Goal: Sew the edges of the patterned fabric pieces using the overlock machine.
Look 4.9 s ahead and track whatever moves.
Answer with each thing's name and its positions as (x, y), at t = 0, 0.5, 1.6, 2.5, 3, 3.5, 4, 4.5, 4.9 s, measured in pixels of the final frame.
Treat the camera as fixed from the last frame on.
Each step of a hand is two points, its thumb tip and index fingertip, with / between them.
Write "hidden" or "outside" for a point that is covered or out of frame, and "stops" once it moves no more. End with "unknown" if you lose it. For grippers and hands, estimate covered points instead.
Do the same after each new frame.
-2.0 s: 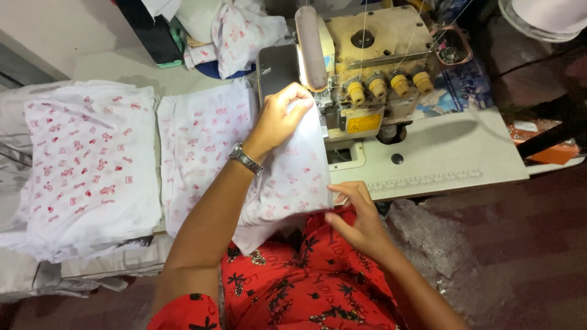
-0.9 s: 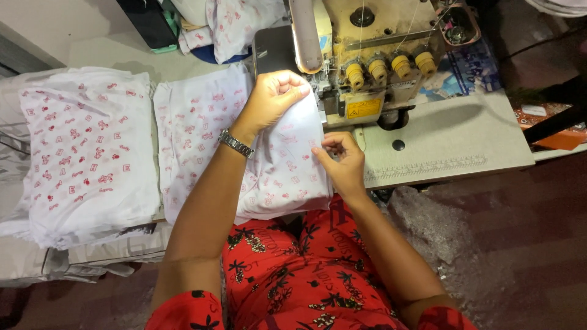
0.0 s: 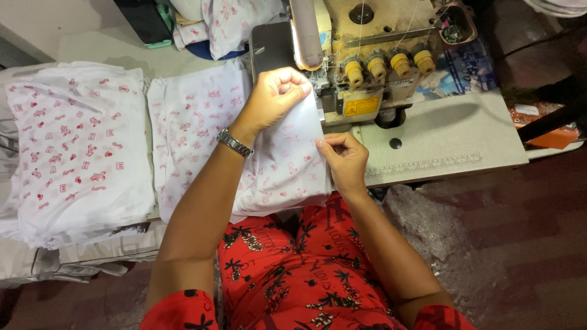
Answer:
white fabric piece with pink print: (286, 163) (287, 167) (290, 163) (281, 165) (259, 168) (266, 167) (268, 169) (262, 166) (258, 164)
left hand: (308, 88)/(310, 85) (304, 98)/(307, 96) (311, 126)/(310, 108) (295, 146)/(256, 98) (221, 147)/(219, 124) (291, 214)/(286, 202) (293, 229)/(300, 226) (264, 195)/(269, 189) (256, 189)/(260, 185)
right hand: (317, 142)/(324, 143) (318, 155)/(327, 150) (325, 156)/(332, 152) (311, 186)/(308, 176) (312, 213)/(307, 211) (310, 217)/(303, 215) (315, 213)/(303, 208) (269, 205)/(270, 184) (256, 193)/(258, 188)

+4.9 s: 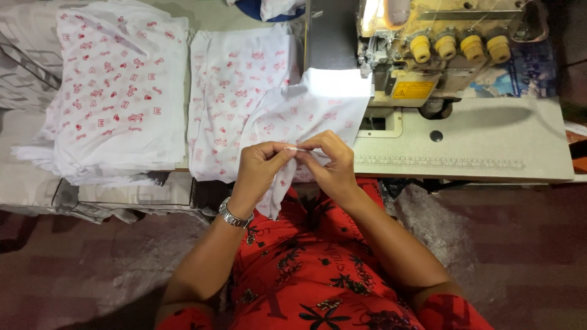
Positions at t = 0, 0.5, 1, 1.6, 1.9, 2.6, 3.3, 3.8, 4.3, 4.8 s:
white fabric piece with pink print: (301, 124) (296, 120) (296, 119) (297, 118) (298, 130) (306, 143) (306, 141) stops
left hand: (294, 149)/(297, 146) (271, 140)/(275, 140) (270, 148)/(277, 152) (283, 150)/(286, 146) (284, 182)/(285, 184) (348, 232)/(344, 230) (348, 235)/(340, 234) (347, 233)/(336, 234) (347, 232)/(338, 233) (313, 224)/(318, 225)
right hand: (293, 152)/(297, 147) (287, 165)/(290, 167) (281, 151)/(285, 150) (284, 152)/(291, 150) (341, 135)/(357, 128) (350, 149)/(365, 133) (350, 181)/(354, 172) (350, 178)/(355, 176) (355, 178)/(360, 176) (358, 174)/(352, 173)

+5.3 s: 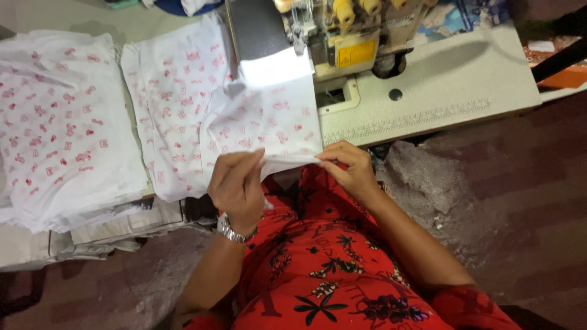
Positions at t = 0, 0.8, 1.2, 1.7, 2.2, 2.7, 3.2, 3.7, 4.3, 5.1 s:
white fabric piece with pink print: (262, 126) (276, 114) (280, 111) (281, 111) (280, 107) (275, 90) (277, 67) (275, 50) (267, 42) (256, 38)
left hand: (259, 156)/(261, 154) (274, 73)/(274, 71) (275, 71)/(274, 69) (274, 70)/(273, 68) (273, 65)/(272, 64) (268, 45)/(258, 47) (264, 38)/(258, 33) (262, 37)/(256, 23) (258, 29)/(248, 14) (248, 18)/(233, 1)
right hand: (317, 162)/(317, 158) (321, 157)/(321, 154) (321, 158)/(322, 154) (321, 160)/(322, 156) (322, 156)/(323, 151) (317, 132)/(318, 128) (312, 108)/(314, 103) (308, 86)/(310, 84) (306, 64)/(305, 60) (314, 79)/(314, 61)

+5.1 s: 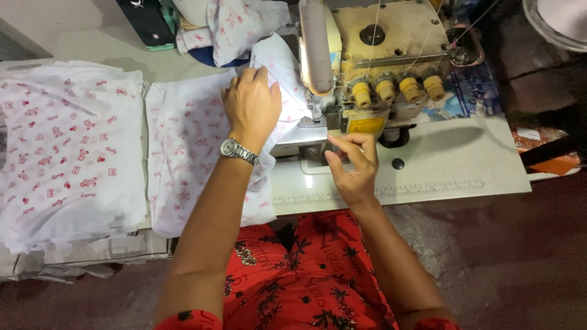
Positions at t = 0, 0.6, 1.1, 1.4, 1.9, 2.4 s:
white fabric piece with pink print: (278, 103) (271, 102) (254, 112) (252, 145) (311, 177) (310, 177)
left hand: (274, 86)/(263, 71) (264, 72)/(254, 68) (239, 90)/(232, 81) (226, 113)/(233, 113) (292, 186)/(287, 174) (284, 185)/(278, 180)
right hand: (328, 150)/(330, 135) (317, 175)/(315, 164) (306, 171)/(305, 157) (298, 171)/(299, 144) (336, 140)/(333, 138) (335, 138)/(333, 131)

